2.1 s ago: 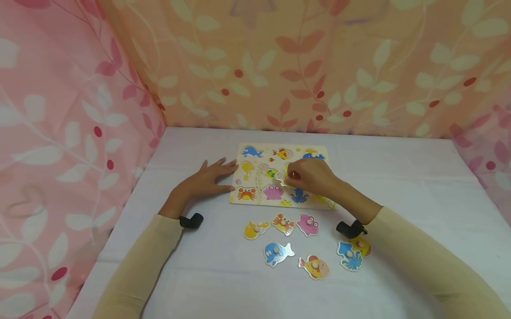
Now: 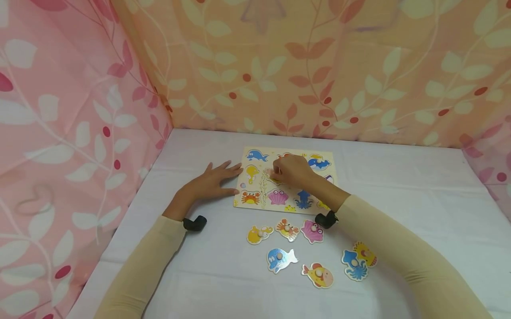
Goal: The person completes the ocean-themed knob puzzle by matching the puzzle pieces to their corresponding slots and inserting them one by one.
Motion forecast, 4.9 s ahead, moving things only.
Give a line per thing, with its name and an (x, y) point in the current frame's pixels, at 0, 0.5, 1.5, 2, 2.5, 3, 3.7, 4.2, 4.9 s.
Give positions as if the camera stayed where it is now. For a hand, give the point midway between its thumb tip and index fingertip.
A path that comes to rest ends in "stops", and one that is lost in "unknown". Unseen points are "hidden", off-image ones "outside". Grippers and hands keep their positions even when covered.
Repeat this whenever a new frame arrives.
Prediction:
pink shell puzzle piece: (312, 231) (312, 231) (312, 231) (312, 231) (312, 231) (312, 231) (313, 231) (312, 226) (306, 210)
right hand: (273, 177) (273, 177) (304, 200) (315, 225) (314, 235) (313, 234) (314, 234) (314, 228) (305, 213)

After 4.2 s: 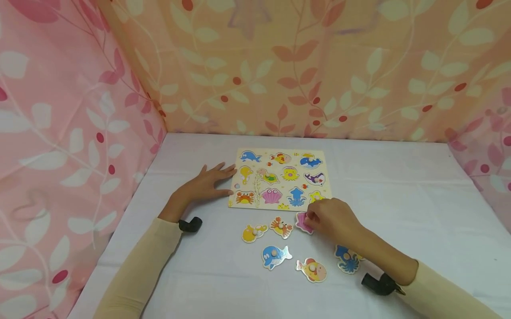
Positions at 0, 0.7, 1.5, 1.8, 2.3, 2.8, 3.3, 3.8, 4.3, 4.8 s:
pink shell puzzle piece: (305, 222) (298, 207) (277, 196) (273, 196) stops
right hand: (306, 225) (297, 210) (277, 197) (273, 196) (269, 196) (267, 197) (267, 195) (275, 204) (280, 226) (279, 231)

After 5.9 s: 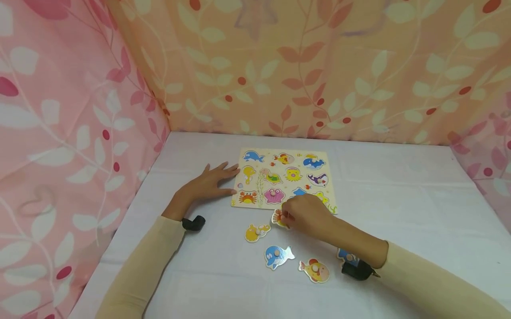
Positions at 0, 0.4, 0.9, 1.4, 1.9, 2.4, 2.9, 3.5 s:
orange crab puzzle piece: (281, 219) (273, 210) (263, 200) (256, 197) (249, 196) stops
right hand: (283, 222) (274, 213) (262, 202) (255, 199) (249, 198) (245, 198) stops

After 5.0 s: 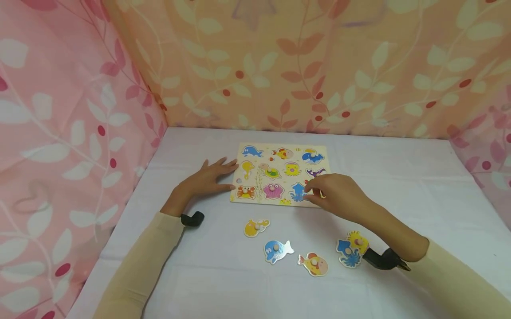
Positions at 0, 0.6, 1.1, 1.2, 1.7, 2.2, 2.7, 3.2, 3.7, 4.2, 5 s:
yellow spiky pufferfish puzzle piece: (359, 243) (359, 243) (359, 243) (358, 243) (358, 242) (357, 237) (349, 226) (347, 225) (329, 201) (309, 182) (294, 172)
right hand: (305, 200) (342, 222) (355, 242) (355, 244) (362, 249) (361, 244) (351, 229) (349, 226) (329, 203) (309, 181) (292, 171)

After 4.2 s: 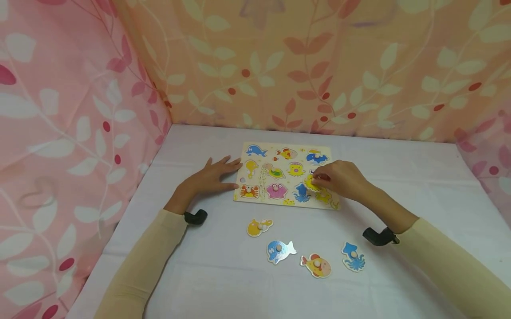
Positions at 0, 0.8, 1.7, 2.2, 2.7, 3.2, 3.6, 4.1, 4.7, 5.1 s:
yellow spiky pufferfish puzzle piece: (314, 183) (298, 172) stops
right hand: (313, 182) (296, 172) (294, 170) (294, 170) (298, 169) (318, 188) (337, 218) (353, 262) stops

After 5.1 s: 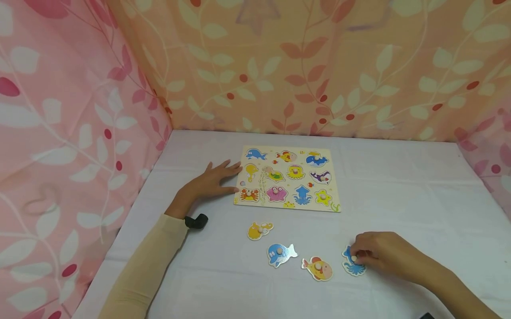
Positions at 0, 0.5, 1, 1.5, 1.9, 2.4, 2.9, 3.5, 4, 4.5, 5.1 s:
blue squid puzzle piece: (354, 261) (354, 260) (352, 248) (341, 228) (331, 216) (319, 204) (307, 196) (303, 194) stops
right hand: (351, 264) (354, 264) (352, 252) (343, 232) (332, 220) (321, 207) (310, 198) (303, 194) stops

